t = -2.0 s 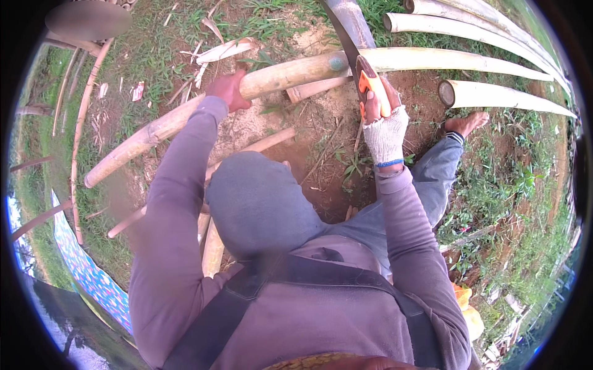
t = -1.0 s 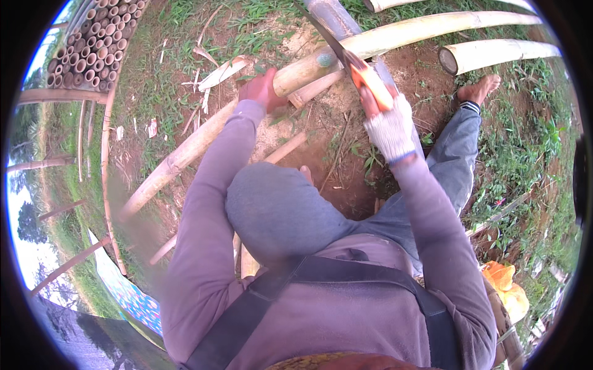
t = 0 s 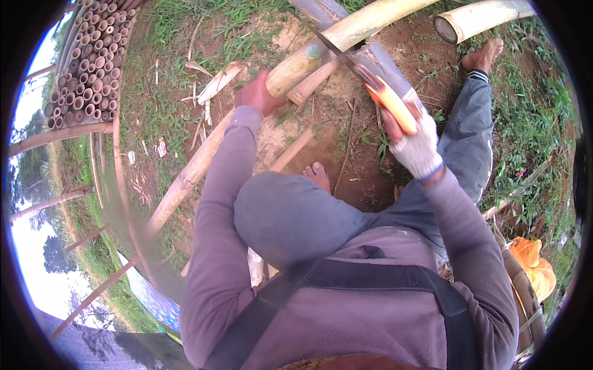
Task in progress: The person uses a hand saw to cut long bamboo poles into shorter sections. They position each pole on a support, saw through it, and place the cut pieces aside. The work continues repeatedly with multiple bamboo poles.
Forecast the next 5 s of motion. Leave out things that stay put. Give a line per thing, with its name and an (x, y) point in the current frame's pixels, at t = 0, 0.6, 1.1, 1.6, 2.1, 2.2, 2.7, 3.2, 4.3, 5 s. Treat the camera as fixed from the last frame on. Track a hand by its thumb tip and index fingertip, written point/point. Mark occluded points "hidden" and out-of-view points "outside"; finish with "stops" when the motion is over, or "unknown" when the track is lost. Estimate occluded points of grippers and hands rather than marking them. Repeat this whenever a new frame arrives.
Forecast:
hand saw with orange handle: (364, 75) (354, 43) (349, 47) (348, 47) (337, 50) (338, 50) (317, 50) (295, 39) (305, 184) (305, 184)
right hand: (383, 119)/(387, 107) (362, 88)/(355, 70) (361, 94)/(368, 87) (353, 91)/(365, 85) (369, 100)/(368, 89) (353, 83)/(351, 72) (342, 73)/(355, 72) (337, 66)/(347, 60) (423, 104)/(425, 103) (420, 102)/(420, 102)

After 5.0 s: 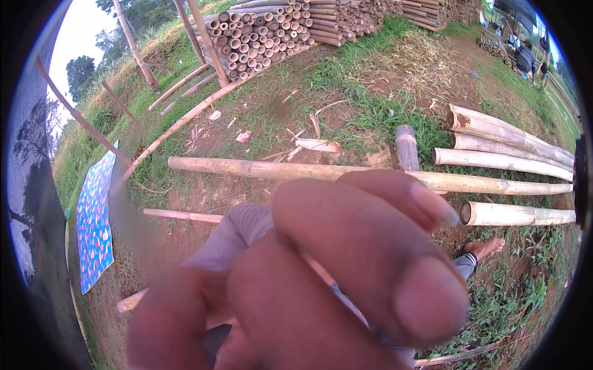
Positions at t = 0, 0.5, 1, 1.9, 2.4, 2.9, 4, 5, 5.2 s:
hand saw with orange handle: (389, 169) (389, 169) (389, 169) (384, 158) (390, 158) (390, 163) (396, 216) (396, 231) (395, 249)
long yellowish bamboo pole: (371, 176) (371, 176) (371, 176) (369, 160) (375, 165) (374, 168) (374, 174) (372, 179) (375, 182)
left hand: outside (366, 319)/(382, 278) (327, 189)/(329, 178) (350, 191)/(355, 172) (352, 191)/(358, 172) (351, 189)/(357, 170) (346, 190)/(352, 173) (344, 195)/(351, 176) (347, 196)/(353, 176)
right hand: (418, 253)/(418, 255) (416, 253)/(416, 255) (407, 243)/(415, 241) (399, 207)/(404, 204) (401, 195)/(406, 191) (399, 195)/(404, 194) (392, 253)/(399, 248) (392, 254)/(400, 249) (391, 279)/(396, 274)

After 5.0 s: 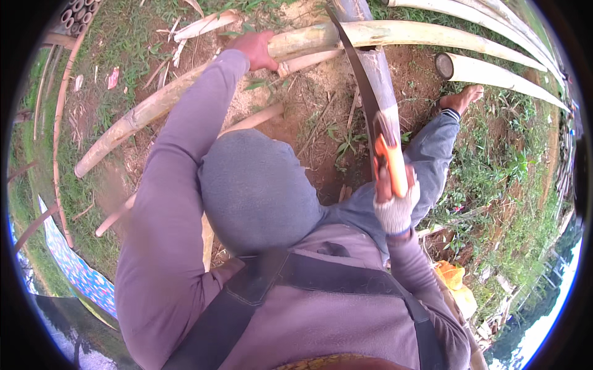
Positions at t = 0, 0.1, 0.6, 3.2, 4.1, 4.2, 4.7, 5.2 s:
hand saw with orange handle: (378, 120) (380, 140) (362, 39) stops
right hand: (379, 150)/(386, 139) (384, 180)/(387, 169) (383, 104)/(401, 88) unknown

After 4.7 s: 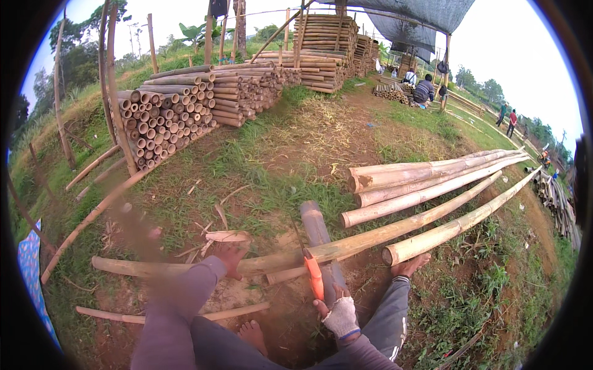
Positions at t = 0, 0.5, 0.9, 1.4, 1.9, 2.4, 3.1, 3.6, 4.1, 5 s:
long yellowish bamboo pole: (287, 259) (296, 260) (297, 258) (296, 260) (295, 261) (298, 258) (295, 260) (302, 259) (295, 259) (296, 259)
left hand: (240, 279)/(245, 249) (258, 280)/(258, 260) (259, 280)/(256, 260) (257, 277)/(257, 262) (255, 276)/(257, 262) (259, 275)/(260, 259) (256, 278)/(256, 260) (261, 275)/(261, 258) (255, 276)/(254, 260) (255, 273)/(256, 257)
right hand: (317, 301)/(334, 285) (315, 288)/(324, 285) (319, 278)/(323, 274) (321, 284)/(329, 274) (320, 279)/(325, 270) (323, 278)/(329, 271) (326, 278)/(331, 270) (326, 270)/(334, 262) (320, 259)/(328, 252) (322, 260)/(327, 251)

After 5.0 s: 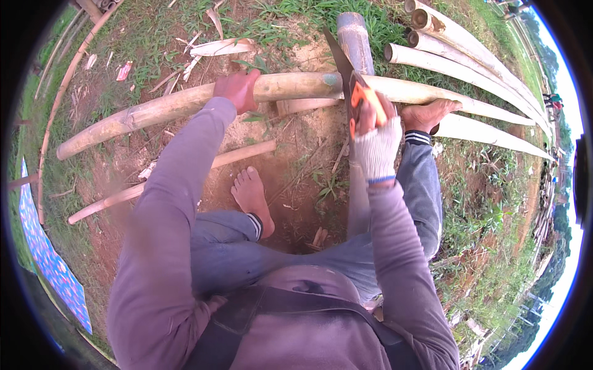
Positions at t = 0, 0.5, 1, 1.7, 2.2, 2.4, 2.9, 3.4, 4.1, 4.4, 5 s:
hand saw with orange handle: (357, 85) (357, 90) (358, 92) (358, 130) (358, 126) (366, 163) (364, 145) (366, 158) (350, 84) (354, 77) (353, 72)
right hand: (367, 104)/(376, 91) (367, 112)/(376, 98) (366, 116)/(381, 100) (372, 168)/(381, 149) (373, 168)/(380, 148) (371, 192)/(383, 173) (375, 179)/(381, 161) (377, 195)/(385, 175) (356, 109)/(366, 100) (362, 88)/(367, 84) (363, 98)/(367, 85)

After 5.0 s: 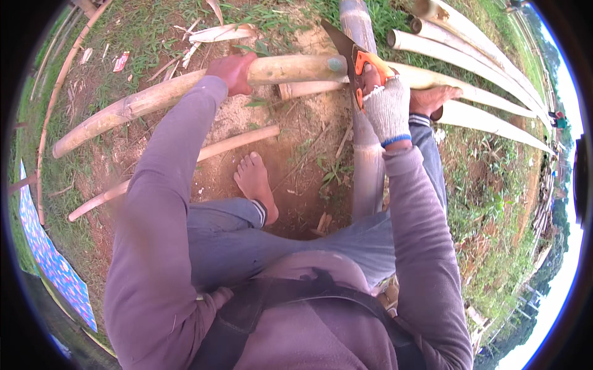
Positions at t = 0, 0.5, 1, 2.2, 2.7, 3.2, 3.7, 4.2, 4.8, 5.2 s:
hand saw with orange handle: (358, 55) (355, 56) (356, 58) (373, 145) (370, 127) (367, 121) (364, 110) (362, 99) (365, 132) (356, 82)
right hand: (368, 81)/(372, 69) (360, 69)/(368, 69) (363, 83)/(367, 77) (381, 190)/(383, 182) (380, 168)/(379, 159) (378, 152)/(378, 143) (376, 143)/(374, 135) (390, 132)/(378, 129) (385, 168)/(374, 163) (364, 113)/(364, 111)

